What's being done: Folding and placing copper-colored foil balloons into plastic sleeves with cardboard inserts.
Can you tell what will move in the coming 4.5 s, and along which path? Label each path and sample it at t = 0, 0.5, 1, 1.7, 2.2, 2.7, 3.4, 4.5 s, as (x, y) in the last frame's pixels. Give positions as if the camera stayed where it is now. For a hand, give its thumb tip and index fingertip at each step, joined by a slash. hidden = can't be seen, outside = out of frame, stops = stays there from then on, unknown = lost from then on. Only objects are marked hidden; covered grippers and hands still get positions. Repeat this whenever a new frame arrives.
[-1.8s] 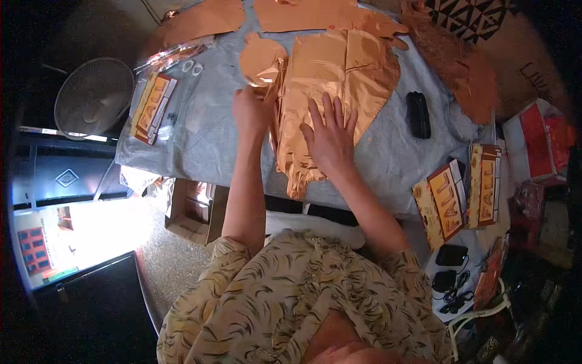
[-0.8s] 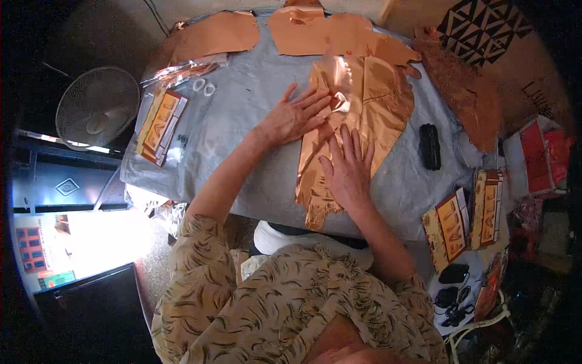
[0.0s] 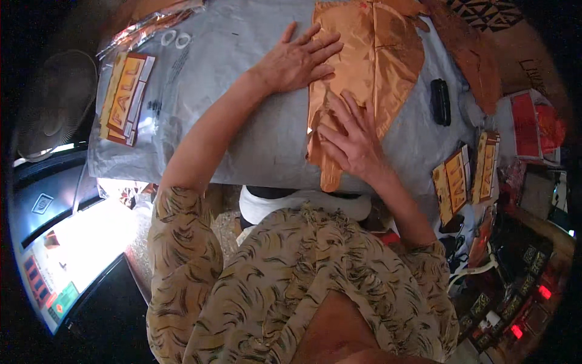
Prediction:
left hand: (330, 73)/(339, 44) (333, 83)/(345, 45) (335, 80)/(341, 44) (356, 64)/(360, 35) (358, 65)/(360, 35) (360, 65)/(363, 37) (365, 66)/(365, 39) (347, 37)/(348, 11)
right hand: (326, 142)/(321, 124) (324, 162)/(309, 138) (320, 152)/(307, 127) (330, 133)/(320, 111) (394, 25)/(409, 28) (380, 9)/(389, 7) (380, 57)/(377, 35) (375, 60)/(371, 40)

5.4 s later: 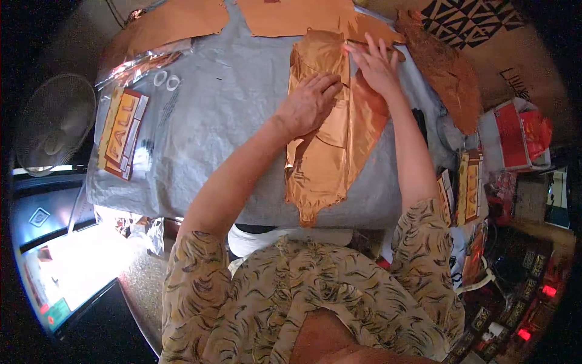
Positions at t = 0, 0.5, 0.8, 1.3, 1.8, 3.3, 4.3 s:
left hand: (333, 103)/(341, 86) (331, 103)/(338, 84) (333, 101)/(339, 84) (334, 99)/(339, 83) (328, 98)/(335, 83) (335, 51)/(342, 38) (352, 80)/(350, 64)
right hand: (352, 55)/(347, 45) (351, 73)/(346, 60) (375, 95)/(379, 85) (373, 113)/(381, 116) (343, 100)/(351, 80) (331, 111)/(340, 89) (341, 164)/(323, 154)

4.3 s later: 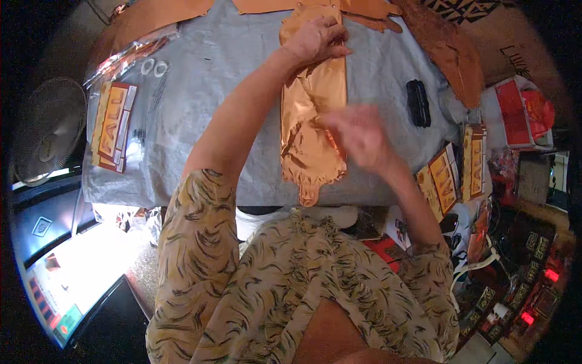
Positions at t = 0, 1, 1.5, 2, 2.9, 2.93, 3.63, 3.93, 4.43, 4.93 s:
copper foil balloon: (313, 100) (311, 95) (312, 95) (309, 95) (310, 58) (313, 56) (308, 53) stops
left hand: (346, 52)/(342, 37) (274, 115)/(304, 99) (285, 107)/(307, 91) (266, 108)/(279, 101) (289, 83)/(289, 81) (289, 75)/(285, 79) (292, 55)/(280, 69) (286, 77)/(277, 74) (285, 83)/(276, 77) (286, 84)/(276, 78)
right hand: (339, 138)/(319, 128) (351, 94)/(327, 86) (351, 93)/(328, 85) (350, 92)/(326, 85) (343, 89)/(335, 79) (341, 87)/(338, 78) (334, 90)/(346, 91) (334, 89)/(345, 92) (334, 86)/(345, 93) (338, 69)/(344, 76)

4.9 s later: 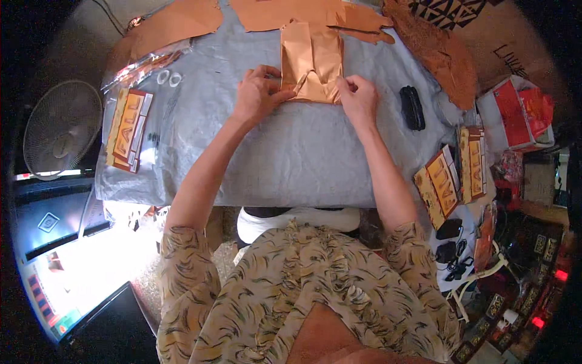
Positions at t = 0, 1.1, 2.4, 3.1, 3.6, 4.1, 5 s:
left hand: (290, 94)/(280, 90) (290, 97)/(280, 94) (297, 91)/(298, 63) (311, 95)/(319, 62) (311, 95)/(316, 59) (301, 105)/(303, 66) (303, 106)/(303, 63)
right hand: (337, 80)/(343, 87) (335, 66)/(340, 72) (329, 64)/(335, 49) (347, 54)/(361, 43) (317, 71)/(327, 51) (317, 73)/(331, 53) (338, 52)/(346, 55)

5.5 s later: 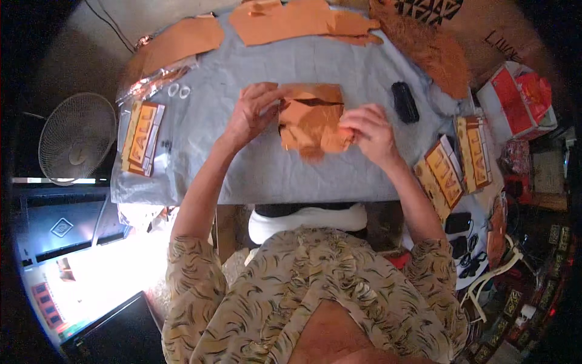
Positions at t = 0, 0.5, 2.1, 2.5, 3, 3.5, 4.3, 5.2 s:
copper foil balloon: (312, 118) (314, 136) (315, 132) (313, 135) (312, 138) (313, 139) (311, 136) (312, 127)
left hand: (272, 111)/(284, 87) (307, 129)/(321, 114) (283, 99)/(282, 90) (282, 141)/(277, 106) (296, 131)/(302, 106) (293, 129)/(301, 105) (267, 152)/(281, 140) (285, 151)/(290, 140)
right hand: (350, 127)/(345, 122) (345, 147)/(342, 128) (317, 140)/(323, 110) (317, 139)/(322, 109) (319, 141)/(322, 112) (340, 110)/(331, 91) (342, 141)/(331, 135) (350, 143)/(340, 130)

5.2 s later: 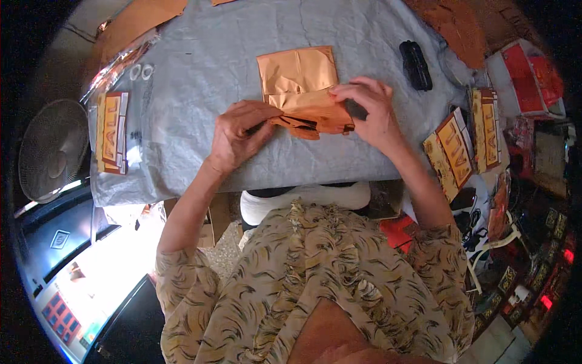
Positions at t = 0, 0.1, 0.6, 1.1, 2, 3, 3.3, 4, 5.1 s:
copper foil balloon: (302, 93) (300, 89) (299, 98) (302, 102) (298, 83) (292, 84) (292, 84) (291, 82) (290, 76)
left hand: (271, 124)/(275, 111) (270, 126)/(275, 112) (268, 129)/(276, 113) (266, 128)/(275, 115) (273, 117)/(270, 111) (272, 111)/(268, 112) (271, 111)/(265, 111) unknown
right hand: (349, 110)/(338, 95) (348, 112)/(338, 98) (345, 109)/(340, 101) (343, 109)/(340, 101) (341, 107)/(346, 101) (309, 133)/(305, 84) (304, 125)/(304, 78) (305, 107)/(307, 66) (305, 87)/(311, 53)

